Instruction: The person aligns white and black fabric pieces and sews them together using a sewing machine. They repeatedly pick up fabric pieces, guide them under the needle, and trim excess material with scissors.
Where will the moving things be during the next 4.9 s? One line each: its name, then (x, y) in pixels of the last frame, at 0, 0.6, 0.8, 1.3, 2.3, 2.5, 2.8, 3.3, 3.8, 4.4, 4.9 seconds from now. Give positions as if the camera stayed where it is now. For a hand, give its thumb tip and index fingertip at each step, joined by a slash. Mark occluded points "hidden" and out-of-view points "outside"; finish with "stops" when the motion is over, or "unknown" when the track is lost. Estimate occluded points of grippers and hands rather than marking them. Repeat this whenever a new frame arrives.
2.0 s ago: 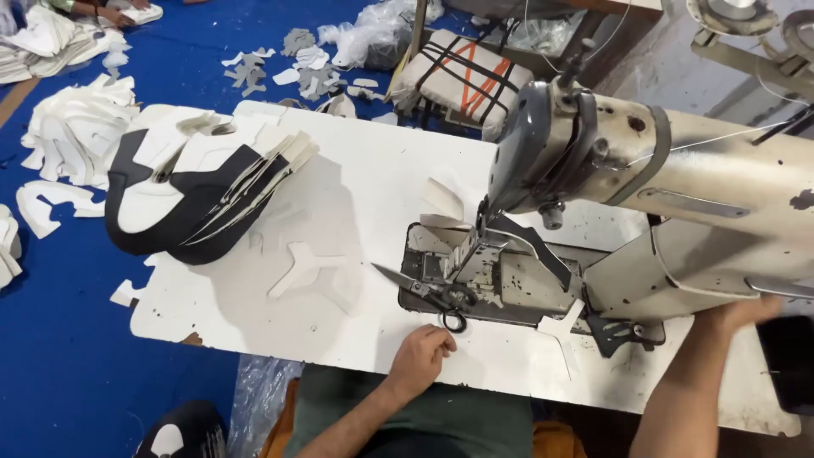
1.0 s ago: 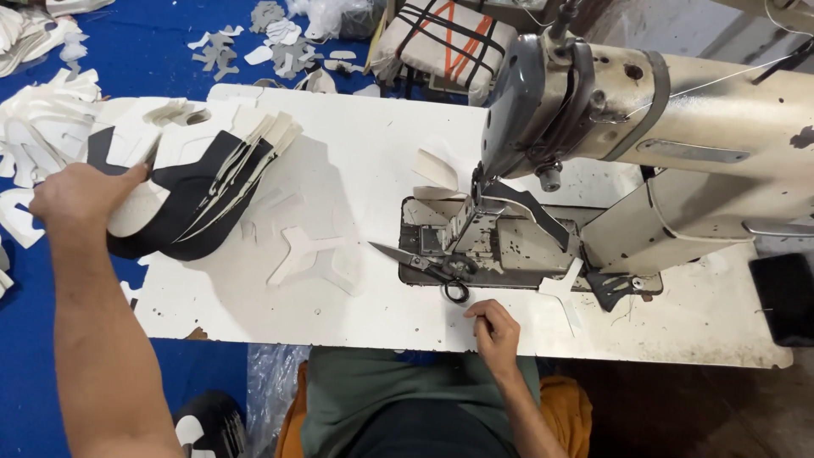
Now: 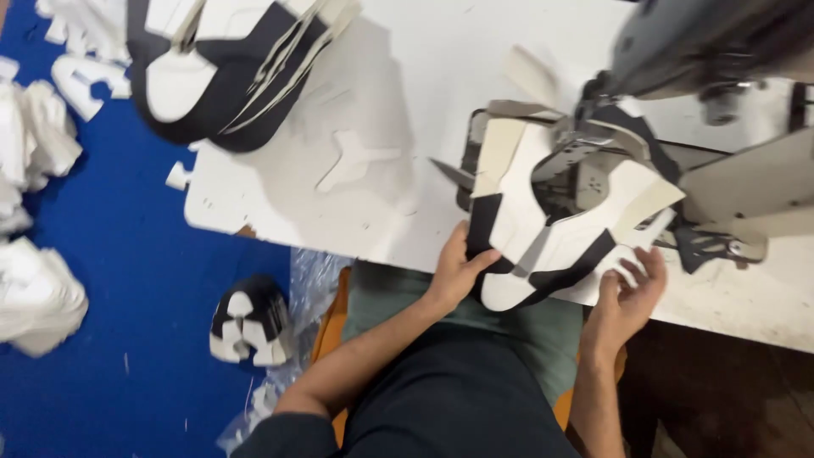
black and white shoe upper: (553, 223) (531, 243) (531, 241) (537, 240) (541, 242) (535, 241) (534, 239) (540, 241) stops
white Y-shaped fabric piece: (352, 156) (355, 147) (356, 144) (370, 156) (533, 215) (525, 214) stops
left hand: (498, 252)/(487, 230) (375, 152)/(360, 118) (355, 145)/(345, 115) (350, 170)/(345, 160) (509, 222)/(500, 213) (501, 231)/(477, 199) (499, 226)/(492, 218) (492, 229)/(487, 214) stops
right hand: (601, 273)/(637, 250) (514, 262)/(528, 240) (518, 255)/(527, 236) (523, 261)/(539, 239) (551, 247)/(539, 244) (550, 247)/(536, 247) (545, 249)/(538, 237) (545, 250)/(539, 248) stops

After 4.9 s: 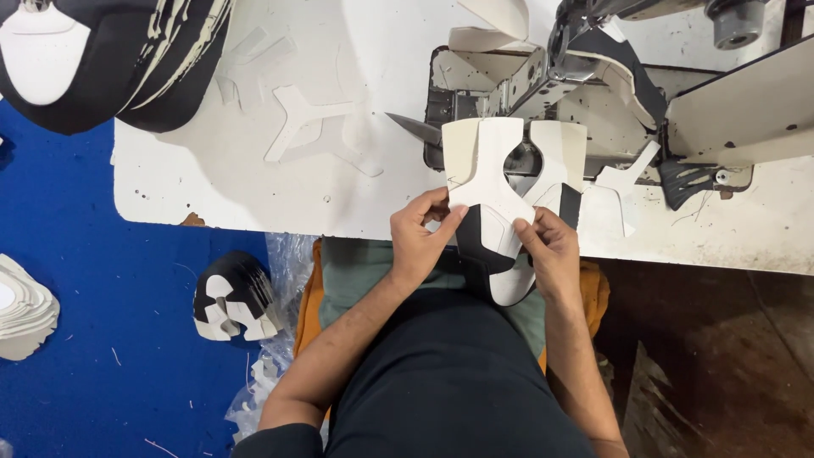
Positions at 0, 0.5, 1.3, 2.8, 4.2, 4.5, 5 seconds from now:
black and white shoe upper: (514, 210) (507, 213) (508, 212) (516, 220) (550, 174) (552, 174) (554, 150)
white Y-shaped fabric piece: (488, 187) (483, 188) (485, 193) (489, 216) (553, 126) (551, 122) (553, 93)
left hand: (462, 209)/(451, 190) (479, 205)/(478, 194) (480, 204)/(479, 196) (484, 178)/(478, 181) (548, 104)/(534, 78) (534, 99)/(535, 79) (545, 48)/(535, 39)
right hand: (518, 221)/(514, 218) (515, 225)/(512, 224) (518, 232)/(511, 229) (525, 250)/(522, 246) (581, 177)/(575, 195) (582, 171)/(575, 182) (587, 133)/(585, 153)

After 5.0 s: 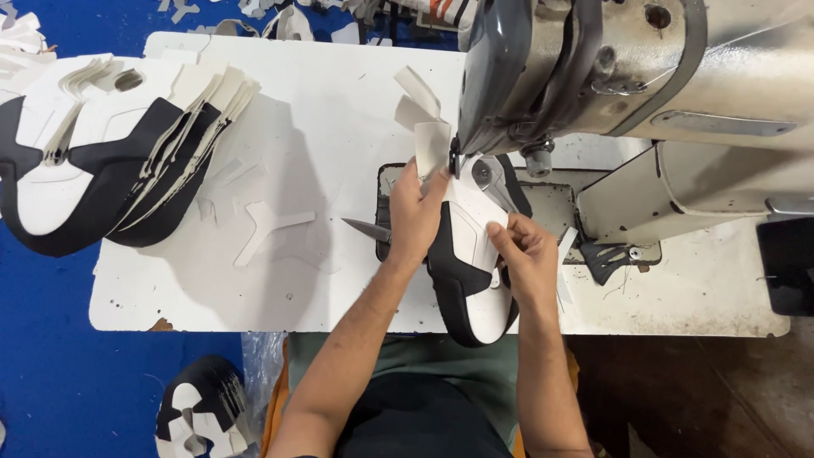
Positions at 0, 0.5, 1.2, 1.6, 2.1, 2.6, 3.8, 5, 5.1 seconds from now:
black and white shoe upper: (468, 239) (445, 225) (430, 225) (438, 230) (433, 225) (431, 218) (467, 215) (460, 213) (460, 213)
white Y-shaped fabric piece: (460, 197) (459, 182) (450, 180) (456, 184) (454, 182) (448, 176) (419, 154) (405, 156) (405, 156)
black-handled scissors: (370, 230) (370, 230) (370, 230) (370, 230) (370, 230) (370, 230) (370, 230) (395, 259) (388, 255)
left hand: (446, 168)/(442, 160) (451, 152)/(440, 142) (448, 182)/(437, 155) (453, 197)/(433, 158) (454, 198)/(435, 158) (447, 182)/(432, 159) (438, 192)/(421, 188) (379, 121)/(396, 124) (391, 116)/(415, 114)
right hand: (491, 225)/(494, 240) (468, 217)/(464, 229) (458, 209)/(453, 231) (460, 211)/(452, 220) (463, 201)/(456, 220) (458, 195)/(450, 218) (727, 233)/(801, 202) (444, 285)/(445, 277) (443, 281)/(440, 263)

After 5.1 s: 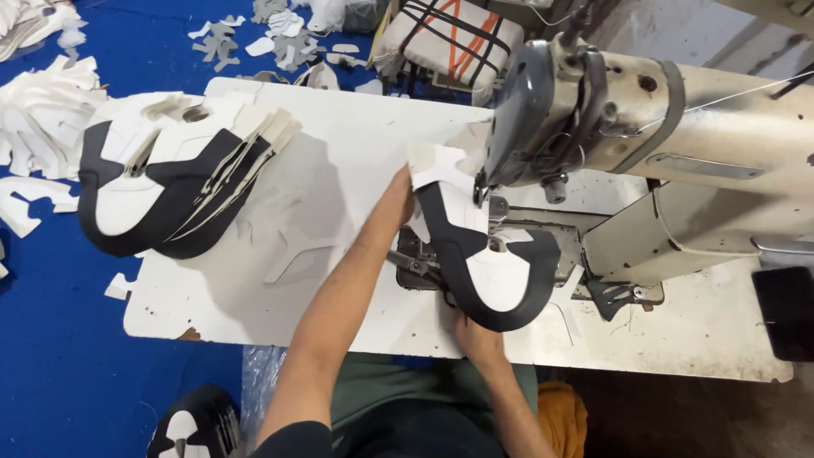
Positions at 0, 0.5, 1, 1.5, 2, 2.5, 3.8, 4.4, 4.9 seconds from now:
black and white shoe upper: (483, 237) (483, 237) (483, 237) (483, 237) (483, 237) (492, 227) (485, 208) stops
white Y-shaped fabric piece: (446, 174) (446, 174) (446, 174) (446, 174) (446, 174) (481, 247) (489, 228) (483, 216) (478, 191)
black-handled scissors: (422, 270) (434, 293) (426, 301) (397, 288) (431, 291) (452, 288) stops
black and white shoe upper: (464, 140) (355, 161) (327, 185) (325, 208) (336, 119) hidden hidden hidden hidden
left hand: (419, 155)/(438, 155) (377, 196)/(346, 160) (340, 236)/(336, 213) (348, 243)/(339, 224) (339, 152)/(331, 118) (480, 264)/(466, 233) (487, 229)/(473, 198) (477, 213)/(473, 186) (448, 207)/(429, 184)
right hand: (460, 306)/(458, 288) (447, 320)/(458, 302) (426, 334)/(440, 311) (391, 317)/(415, 288) (432, 311)/(439, 282) (547, 261)/(541, 237) (519, 226)/(524, 212) (512, 220)/(529, 201) (514, 225)/(525, 209)

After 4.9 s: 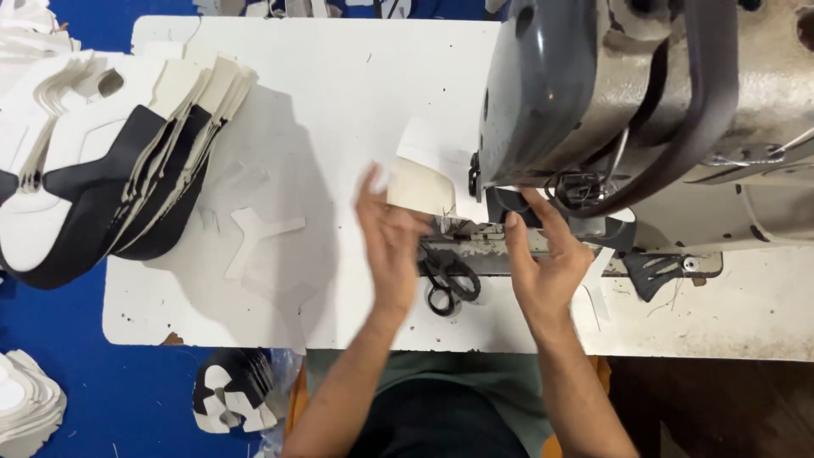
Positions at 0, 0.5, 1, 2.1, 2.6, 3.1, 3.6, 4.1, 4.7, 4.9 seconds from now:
black and white shoe upper: (477, 184) (485, 185) (483, 184) (527, 171) stops
white Y-shaped fabric piece: (460, 172) (466, 167) (456, 154) hidden hidden hidden hidden hidden hidden hidden
black and white shoe upper: (57, 172) (57, 172) (57, 172) (58, 201) (463, 287) (466, 293) (463, 302) stops
white Y-shaped fabric piece: (290, 303) (290, 303) (290, 303) (290, 303) (290, 303) (288, 294) (339, 299) (396, 305) (395, 327) (391, 325)
left hand: (414, 205)/(389, 168) (460, 197)/(461, 155) (462, 200)/(456, 163) (120, 218)/(16, 165) (422, 349)/(419, 314) (292, 312)/(273, 293) (277, 302)/(261, 283) (383, 320)/(374, 298) (408, 352)/(389, 314) (379, 326)/(376, 316)
right hand: (513, 214)/(530, 190) (513, 243)/(533, 194) outside (466, 334)/(458, 325) (518, 345)/(563, 327) (449, 324)/(452, 303) (460, 326)/(455, 306) (462, 326)/(455, 314) (464, 323)/(457, 312) (469, 325)/(461, 309)

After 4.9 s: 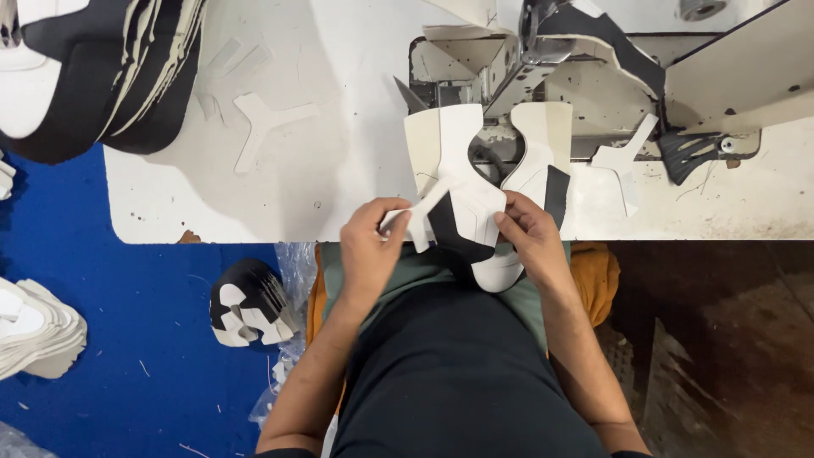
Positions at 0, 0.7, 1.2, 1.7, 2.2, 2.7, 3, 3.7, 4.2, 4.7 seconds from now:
white Y-shaped fabric piece: (418, 212) (448, 176) (459, 179) stops
left hand: (407, 212)/(404, 201) (428, 190)/(423, 176) (440, 213)/(424, 186) (439, 201)/(436, 189) (437, 202)/(433, 186) (438, 204)/(433, 186) (437, 203)/(434, 190) (436, 205)/(434, 192) (441, 206)/(436, 192) (448, 201)/(448, 181)

